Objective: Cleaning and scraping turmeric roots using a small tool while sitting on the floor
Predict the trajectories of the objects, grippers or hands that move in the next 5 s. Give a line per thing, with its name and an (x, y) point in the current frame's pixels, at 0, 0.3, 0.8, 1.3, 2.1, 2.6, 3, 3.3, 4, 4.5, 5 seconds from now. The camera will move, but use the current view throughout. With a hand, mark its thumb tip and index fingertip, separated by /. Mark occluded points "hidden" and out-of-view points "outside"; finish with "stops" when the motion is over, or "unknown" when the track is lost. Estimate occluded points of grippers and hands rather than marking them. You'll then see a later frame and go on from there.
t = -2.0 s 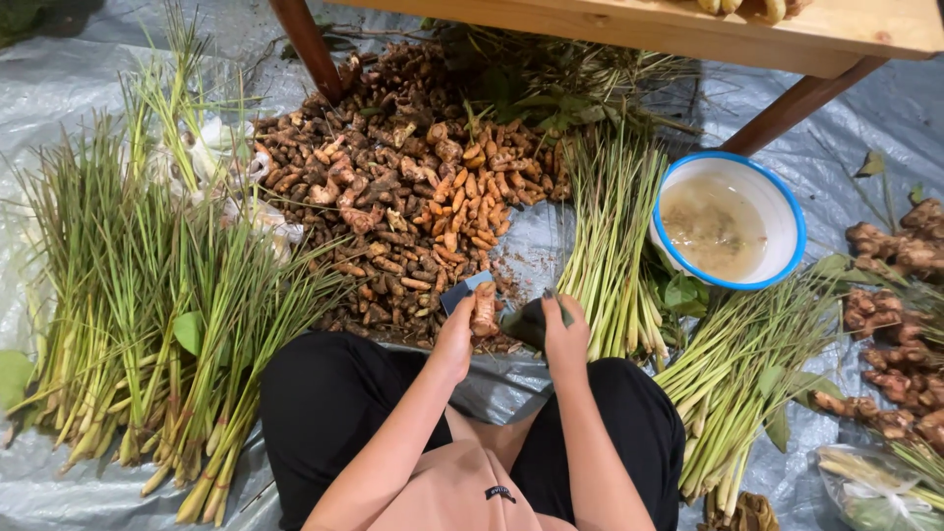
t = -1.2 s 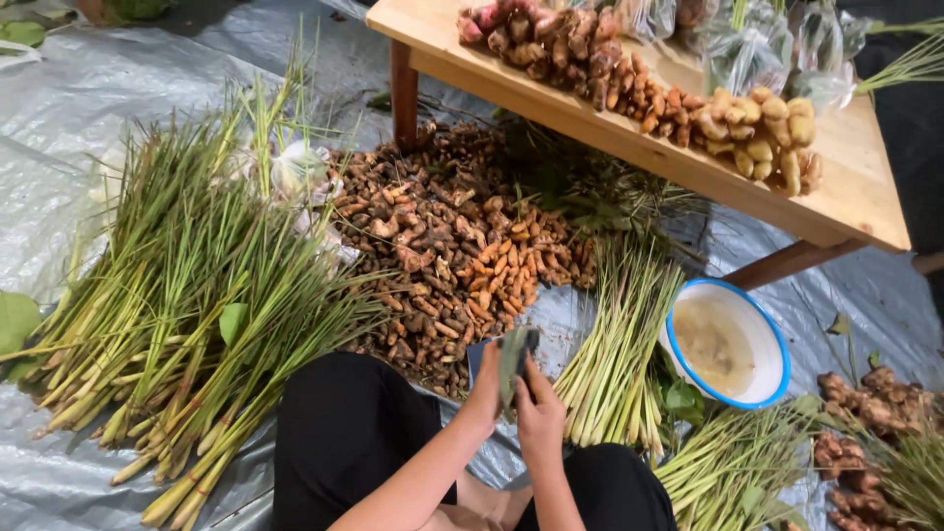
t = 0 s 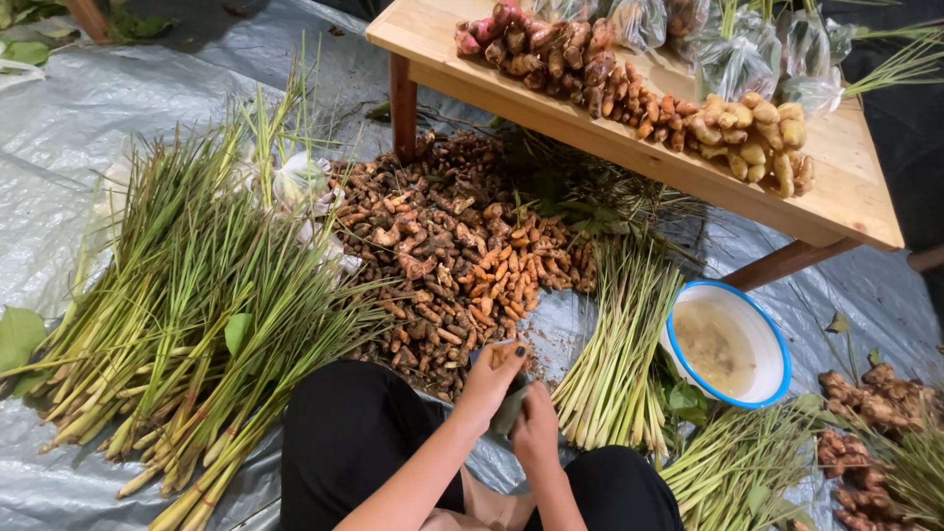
knobby reddish galangal root: (504, 355) (511, 363) (527, 357) (520, 335) (580, 74) outside (578, 7) (575, 8) (538, 12) stops
dark green scrubbing cloth: (510, 406) (533, 389) (541, 384) (533, 389) (601, 91) hidden hidden hidden hidden hidden (555, 200)
left hand: (524, 349)/(523, 352) (527, 358)/(527, 351) (518, 336)/(539, 343) (523, 305)/(538, 308) (468, 282)/(474, 283) (476, 273)/(479, 277) (479, 274)/(482, 276) (479, 273)/(483, 275) (476, 271)/(482, 273) (477, 271)/(483, 274) (482, 283)/(485, 284)
right hand: (518, 400)/(518, 397) (522, 392)/(528, 362) (543, 379)/(542, 366) (536, 348)/(528, 337) (590, 91)/(593, 78) (582, 4)/(587, 2) (587, 5)/(594, 5) (582, 8)/(589, 2) (527, 30)/(547, 9) (529, 26)/outside (549, 212)/(565, 181)

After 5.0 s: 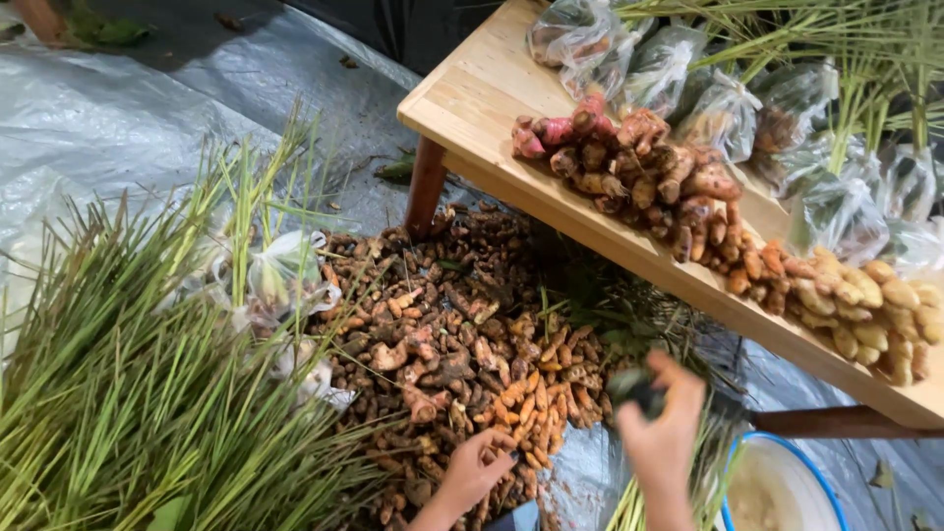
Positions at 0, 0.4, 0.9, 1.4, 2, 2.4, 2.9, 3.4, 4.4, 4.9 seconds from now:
dark green scrubbing cloth: (637, 391) outside outside outside outside outside outside outside outside outside
left hand: (514, 454)/(516, 452) (517, 476)/(517, 462) outside outside outside outside (545, 501)/(543, 484) (522, 439)/(516, 431) outside outside
right hand: (629, 409)/(652, 364) outside outside outside outside outside outside outside outside outside

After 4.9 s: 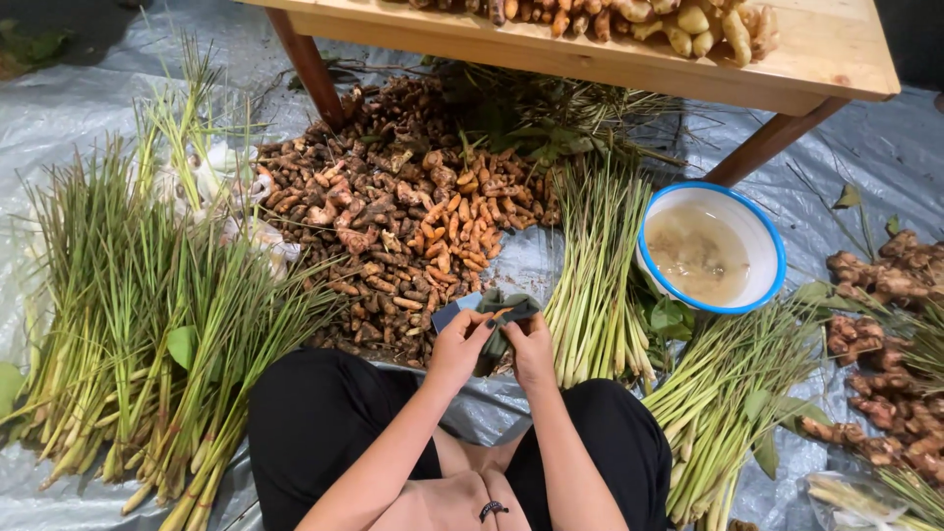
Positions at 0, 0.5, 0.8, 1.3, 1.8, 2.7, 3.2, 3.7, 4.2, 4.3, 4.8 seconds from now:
dark green scrubbing cloth: (509, 314) (510, 326) (509, 319) (529, 330) (521, 323) (540, 315) (521, 322) (508, 307) (510, 334) (519, 322) (520, 319)
slim orange turmeric root: (499, 316) (488, 324) (491, 327) (509, 331) (510, 316) (507, 312) (498, 304) (482, 321) (494, 342) (500, 341) (503, 346)
left hand: (492, 322)/(490, 324) (499, 329)/(496, 328) (498, 329)/(492, 332) (505, 330)/(504, 338) (499, 317)/(500, 326) (492, 312)/(506, 326) (491, 317)/(495, 328) (490, 319)/(486, 322) (495, 339)/(498, 354) (503, 348)/(503, 363) (506, 345)/(510, 362)
right hand: (502, 319)/(513, 306) (512, 314)/(511, 312) (513, 312)/(512, 312) (540, 305)/(533, 312) (509, 311)/(518, 306) (565, 303)/(545, 298) (528, 306)/(529, 307) (502, 318)/(515, 310) (509, 314)/(512, 315) (524, 311)/(520, 316) (518, 310)/(514, 325)

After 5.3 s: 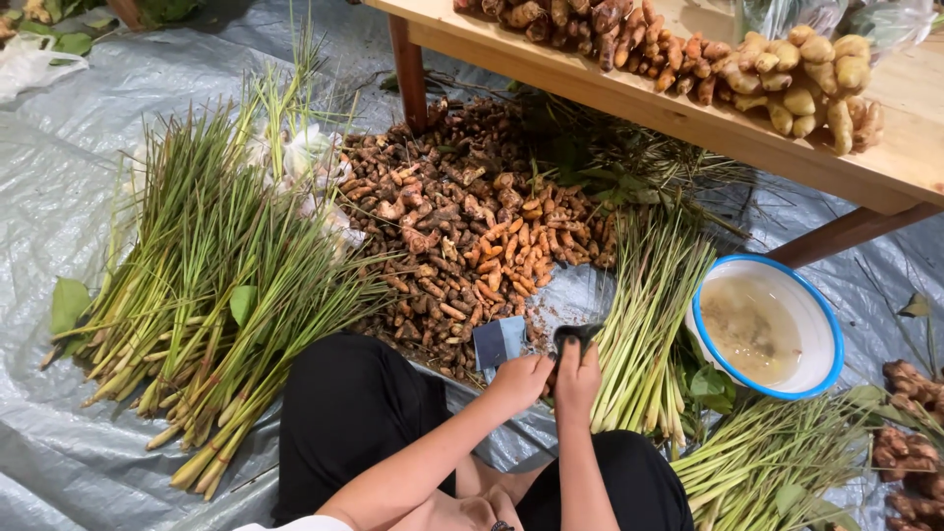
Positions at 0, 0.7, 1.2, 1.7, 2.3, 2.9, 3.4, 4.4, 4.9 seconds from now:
dark green scrubbing cloth: (572, 344) (570, 340) (552, 338) (565, 340) (552, 344) (578, 345) (559, 336) (575, 367) (546, 374)
slim orange turmeric root: (548, 357) (548, 338) (553, 338) (558, 337) (534, 344) (550, 335) (538, 339) (549, 365) (531, 351)
left hand: (555, 360)/(553, 383) (538, 345)/(545, 368) (549, 352)/(545, 369) (550, 362)/(532, 371) (535, 345)/(531, 341) (544, 349)/(535, 346) (541, 349)/(538, 340) (536, 366)/(538, 362) (532, 351)/(526, 352)
right hand: (568, 340)/(569, 347) (605, 337)/(575, 333) (552, 348)/(556, 347) (558, 335)/(557, 341) (538, 348)/(536, 372) (589, 345)/(584, 343) (553, 350)/(566, 322) (576, 350)/(568, 355) (548, 361)/(542, 357)

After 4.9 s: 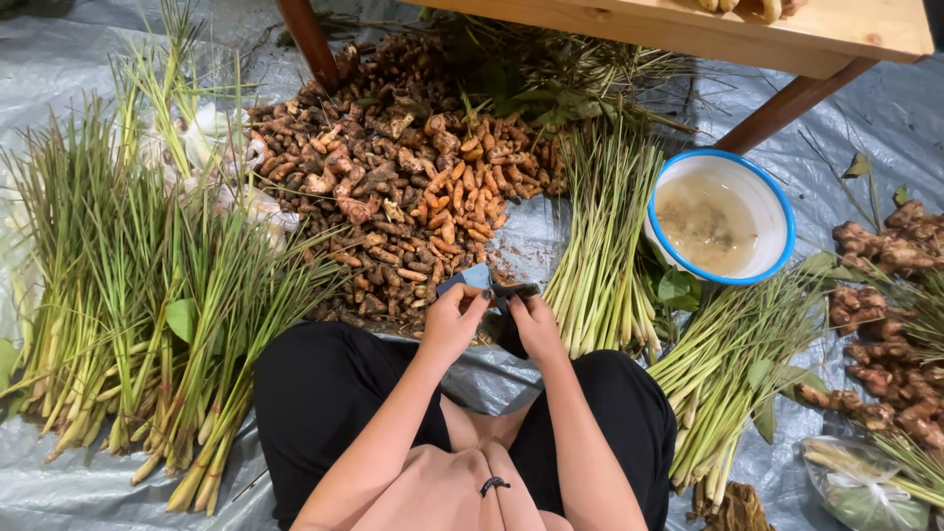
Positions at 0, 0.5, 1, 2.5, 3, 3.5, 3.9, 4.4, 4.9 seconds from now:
dark green scrubbing cloth: (512, 314) (506, 309) (535, 308) (501, 293) (505, 302) (510, 307) (512, 317) (534, 309) (510, 302)
slim orange turmeric root: (488, 296) (498, 305) (507, 314) (484, 284) (486, 297) (496, 301) (503, 304) (512, 308) (494, 301)
left hand: (489, 297)/(485, 299) (487, 298)/(490, 302) (493, 307)/(496, 320) (471, 292)/(480, 306) (490, 294)/(492, 297) (498, 305)/(510, 322) (507, 317)/(501, 328) (500, 312)/(500, 326) (492, 301)/(497, 324)
right hand: (511, 302)/(504, 299) (513, 301)/(505, 302) (540, 288)/(544, 287) (490, 305)/(498, 290) (493, 300)/(500, 286) (508, 294)/(506, 304) (511, 289)/(515, 305) (543, 276)/(549, 280) (499, 299)/(496, 285)

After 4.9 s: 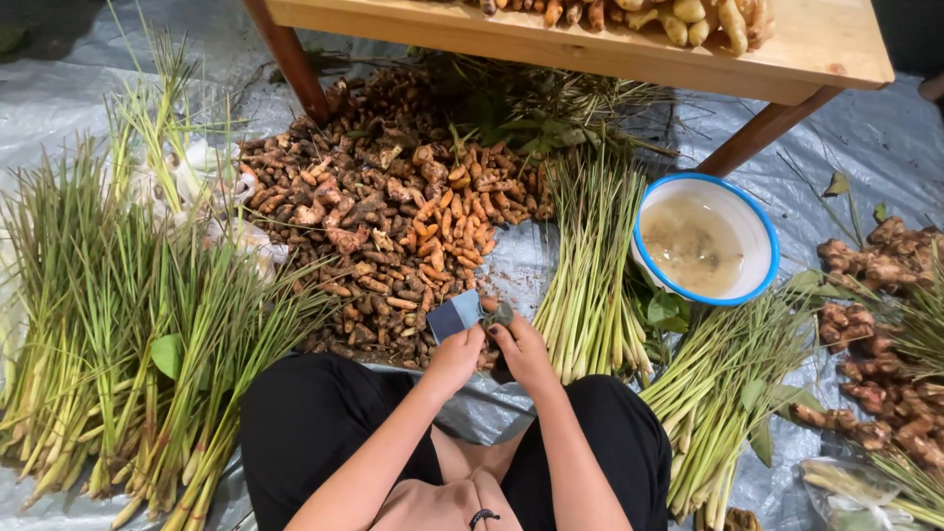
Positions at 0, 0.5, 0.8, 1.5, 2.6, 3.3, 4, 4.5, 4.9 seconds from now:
dark green scrubbing cloth: (500, 327) (511, 355) (510, 311) (499, 327) (497, 326) (489, 327) (483, 327) (473, 340) (493, 329)
slim orange turmeric root: (484, 327) (500, 348) (493, 339) (489, 311) (467, 306) (468, 311) (464, 323) (457, 326) (470, 322)
left hand: (481, 328)/(488, 350) (498, 341)/(489, 361) (486, 329)/(491, 354) (485, 320)/(481, 322) (475, 307)/(469, 311) (475, 318)/(473, 309) (467, 322)/(467, 320) (464, 315)/(457, 328) (467, 309)/(468, 319)
right hand: (489, 325)/(485, 311) (498, 319)/(504, 342) (509, 315)/(503, 336) (510, 308)/(490, 303) (484, 323)/(489, 316) (479, 333)/(483, 318) (466, 338)/(493, 345) (466, 346)/(466, 337) (474, 339)/(503, 352)

